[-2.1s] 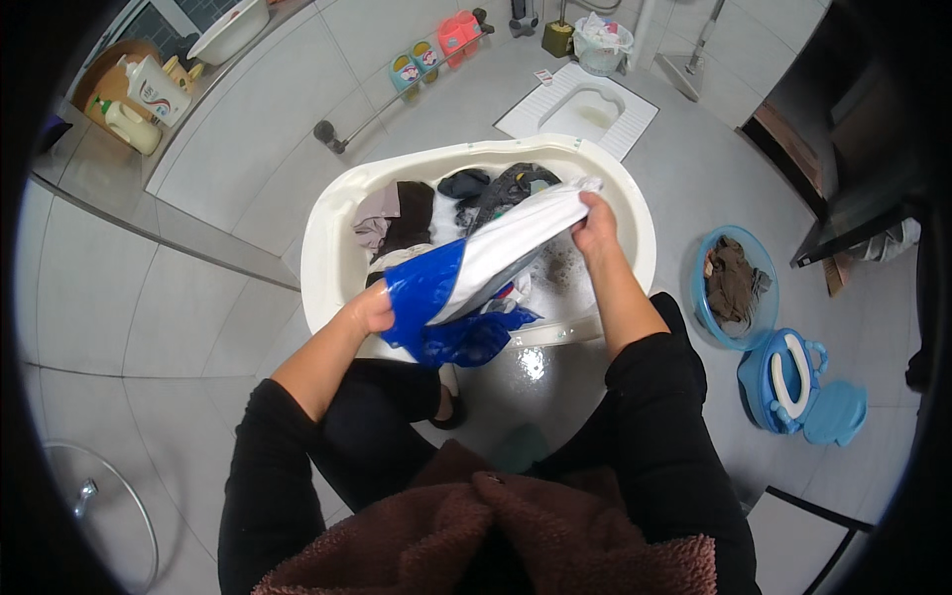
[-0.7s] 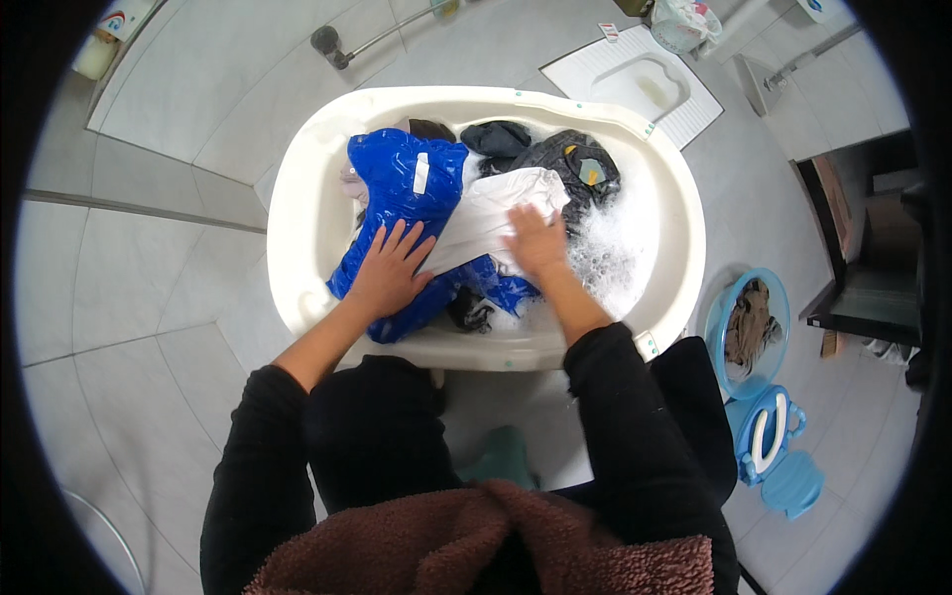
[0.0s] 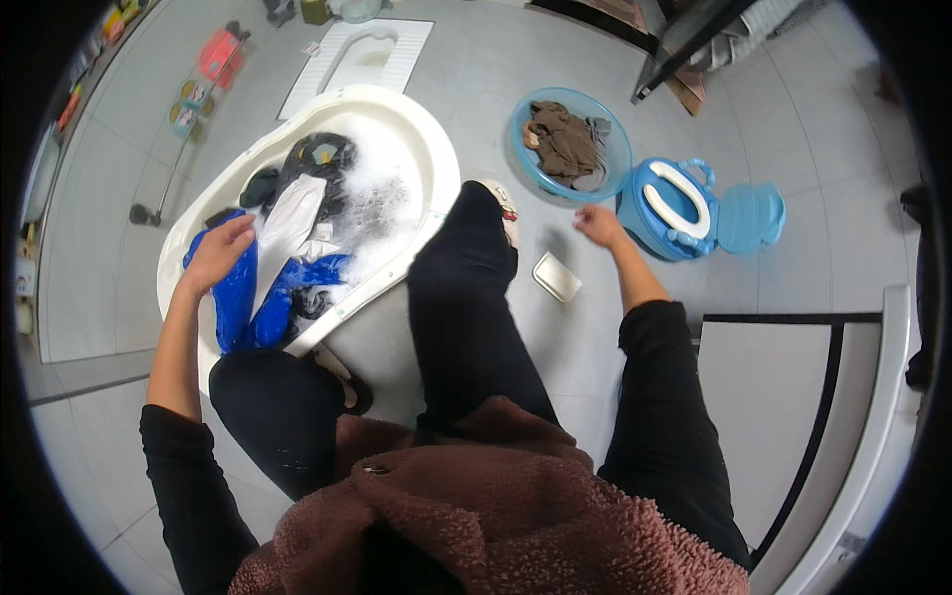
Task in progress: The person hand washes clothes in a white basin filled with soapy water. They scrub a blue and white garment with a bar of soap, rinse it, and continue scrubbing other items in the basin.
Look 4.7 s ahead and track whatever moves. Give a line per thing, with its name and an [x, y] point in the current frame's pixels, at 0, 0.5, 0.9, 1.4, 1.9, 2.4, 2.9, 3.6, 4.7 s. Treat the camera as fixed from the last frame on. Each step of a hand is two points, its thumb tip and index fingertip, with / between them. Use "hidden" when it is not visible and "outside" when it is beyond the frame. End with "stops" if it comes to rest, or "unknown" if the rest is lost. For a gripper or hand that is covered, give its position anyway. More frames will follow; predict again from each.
blue and white garment: [271, 265] [271, 265] [271, 265] [271, 265] [257, 269] [244, 299] [254, 307] [260, 304] [265, 320]
white bar of soap: [556, 277] [550, 272] [549, 276] [571, 269] [434, 104] [245, 313] [262, 304] [295, 251] [301, 255]
left hand: [250, 236]/[252, 219] [296, 267]/[297, 244] [213, 301]/[208, 286] [231, 298]/[228, 285] [259, 304]/[242, 288] [245, 378]/[244, 367] [255, 374]/[253, 361] [249, 371]/[245, 361] [230, 350]/[224, 346]
right hand: [573, 227]/[579, 217] [551, 296]/[567, 275] [547, 293]/[563, 276] [561, 278]/[568, 277] [442, 106]/[445, 90] [250, 333]/[233, 311] [268, 315]/[260, 288] [291, 265]/[292, 240] [301, 262]/[306, 237]

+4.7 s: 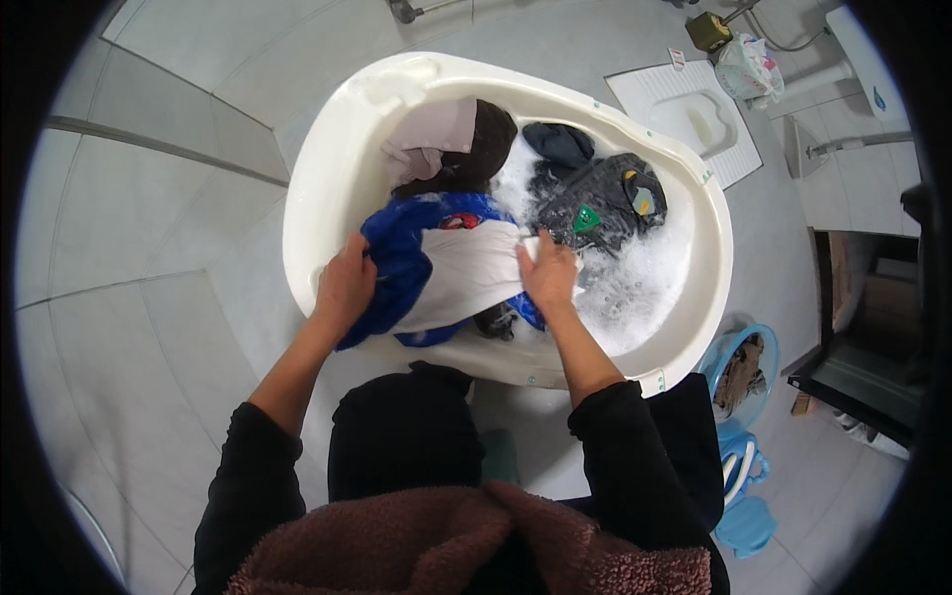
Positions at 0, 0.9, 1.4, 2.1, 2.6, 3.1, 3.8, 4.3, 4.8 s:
blue and white garment: [434, 268] [446, 266] [448, 253] [469, 305] [467, 299] [473, 299] [478, 306] [468, 320] [454, 295]
white bar of soap: [531, 250] [549, 297] [553, 268] [637, 307] [636, 291] [656, 278] [697, 284] [618, 286] [622, 297]
left hand: [365, 258]/[363, 245] [492, 233]/[487, 224] [544, 221]/[553, 219] [587, 236]/[628, 234] [628, 223]/[643, 219] [629, 262]/[663, 270] [643, 259]/[677, 253] [630, 255]/[675, 253] [600, 205]/[647, 215]
right hand: [518, 248]/[544, 230] [560, 267]/[554, 269] [586, 237]/[555, 229] [604, 316]/[686, 267] [643, 281]/[682, 232] [622, 285]/[696, 235] [663, 273]/[741, 242] [614, 277]/[681, 222] [592, 299]/[654, 257]

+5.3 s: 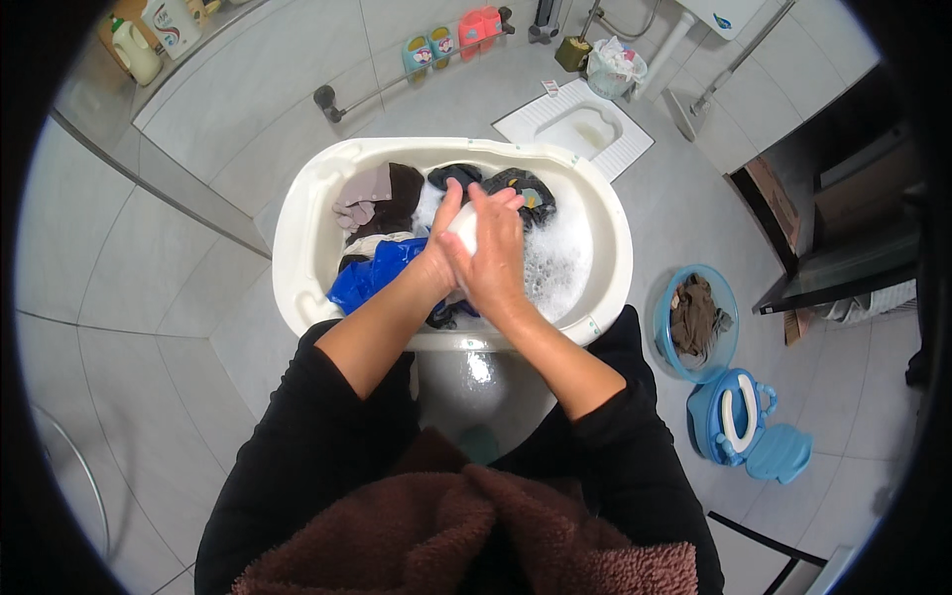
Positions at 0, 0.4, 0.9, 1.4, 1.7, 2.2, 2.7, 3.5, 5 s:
blue and white garment: [387, 271] [389, 272] [393, 272] [397, 273] [410, 284] [408, 274] [387, 287] [397, 278] [384, 284]
white bar of soap: [464, 229] [493, 252] [529, 252] [502, 326] [512, 281] [325, 269] [385, 268] [334, 286] [425, 249]
left hand: [452, 178]/[513, 192] [452, 186]/[487, 196] [455, 179]/[484, 198] [486, 252]/[500, 250] [387, 275]/[399, 264] [318, 256]/[327, 262] [306, 270]/[321, 280] [302, 273]/[319, 280] [315, 263]/[326, 274]
right hand: [463, 219]/[499, 181] [475, 205]/[490, 204] [529, 203]/[526, 197] [475, 288]/[486, 268] [524, 223]/[501, 245] [328, 277]/[340, 240] [384, 280]/[386, 248] [344, 296]/[338, 271] [419, 251]/[422, 234]

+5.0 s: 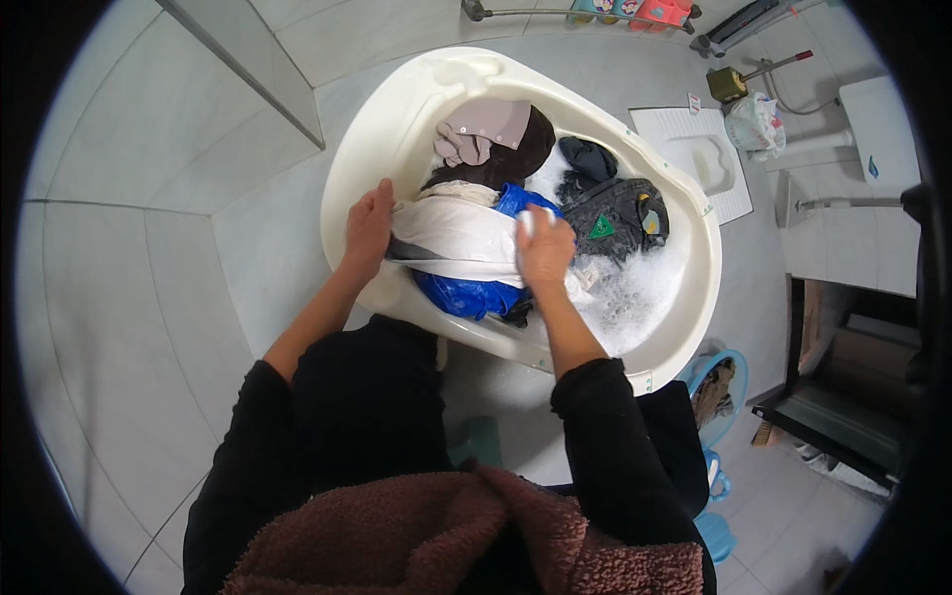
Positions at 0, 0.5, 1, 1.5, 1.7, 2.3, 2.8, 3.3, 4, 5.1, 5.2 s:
blue and white garment: [473, 253] [503, 253] [503, 254] [481, 253] [506, 251] [506, 252] [504, 257] [476, 259] [495, 254] [556, 358] [545, 323]
white bar of soap: [528, 225] [425, 246] [408, 259] [510, 237] [425, 241] [424, 241] [449, 225] [487, 224] [582, 241] [638, 213] [638, 213]
left hand: [394, 190]/[400, 207] [431, 276]/[445, 235] [428, 271]/[447, 233] [430, 280]/[453, 279] [423, 280]/[435, 284] [405, 275]/[419, 274] [397, 265]/[407, 260] [388, 261]/[398, 257] [385, 263]/[393, 256] [768, 257]/[751, 239] [726, 272]/[717, 274]
right hand: [520, 223]/[533, 206] [431, 250]/[436, 219] [417, 260]/[424, 229] [497, 207]/[506, 198] [430, 244]/[435, 210] [423, 244]/[429, 215] [444, 229]/[460, 201] [474, 223]/[493, 201] [596, 201]/[600, 202] [707, 247]/[741, 182] [738, 249]/[743, 223]

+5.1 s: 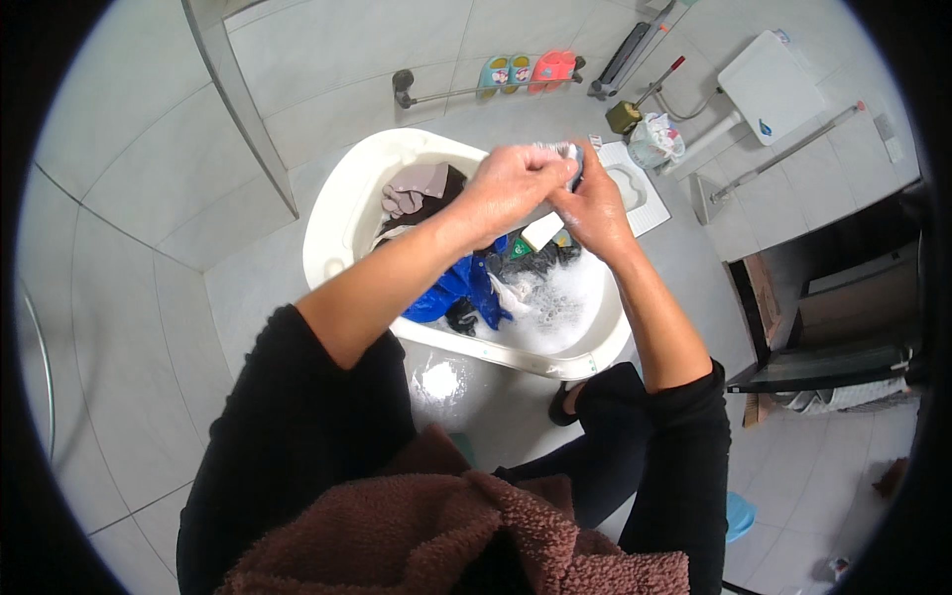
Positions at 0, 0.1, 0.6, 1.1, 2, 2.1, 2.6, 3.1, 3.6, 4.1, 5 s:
blue and white garment: [464, 283] [457, 270] [452, 280] [459, 269] [478, 285] [495, 293] [491, 284] [478, 274] [470, 272] [480, 263] [498, 276]
left hand: [564, 169]/[565, 173] [549, 192]/[558, 206] [516, 244]/[530, 260] [483, 218]/[501, 220] [532, 269]/[547, 281] [509, 241]/[520, 257] [511, 238]/[527, 247] [448, 197]/[459, 220] [495, 229]/[508, 247] [489, 227]/[514, 239] [495, 232]/[505, 238]
right hand: [537, 187]/[555, 148] [576, 192]/[583, 180] [492, 300]/[501, 305] [546, 268]/[559, 263] [568, 252]/[570, 260] [580, 249]/[581, 259] [595, 242]/[590, 251] [547, 294]/[554, 296] [479, 282]/[483, 279] [469, 287]/[481, 282] [608, 248]/[591, 256]

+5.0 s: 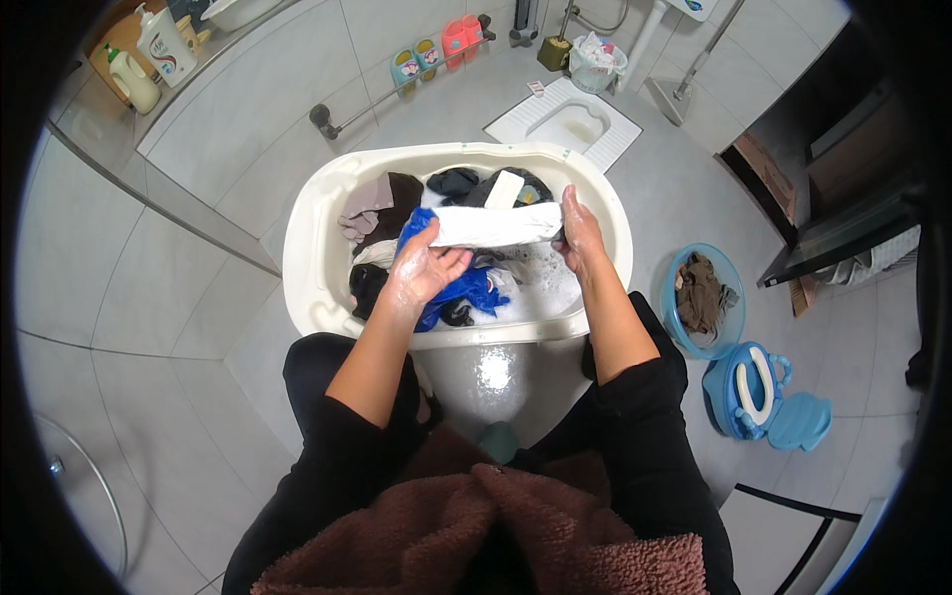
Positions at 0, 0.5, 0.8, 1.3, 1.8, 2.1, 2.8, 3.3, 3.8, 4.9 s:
blue and white garment: [458, 260] [448, 259] [452, 259] [440, 278] [439, 278] [441, 272] [437, 278] [421, 276] [418, 290] [430, 283]
left hand: [436, 220]/[451, 222] [425, 218]/[433, 213] [425, 221]/[452, 211] [471, 230]/[492, 240] [479, 240]/[496, 251] [454, 227]/[463, 241] [467, 245]/[485, 246] [470, 247]/[475, 251] [479, 246]/[491, 253] [484, 245]/[494, 250]
right hand: [560, 188]/[549, 203] [528, 215]/[502, 242] [520, 212]/[534, 209] [520, 202]/[518, 223] [496, 205]/[497, 229] [430, 270]/[444, 275] [440, 266]/[453, 270] [459, 250]/[471, 263] [456, 256]/[475, 265] [484, 225]/[494, 240]

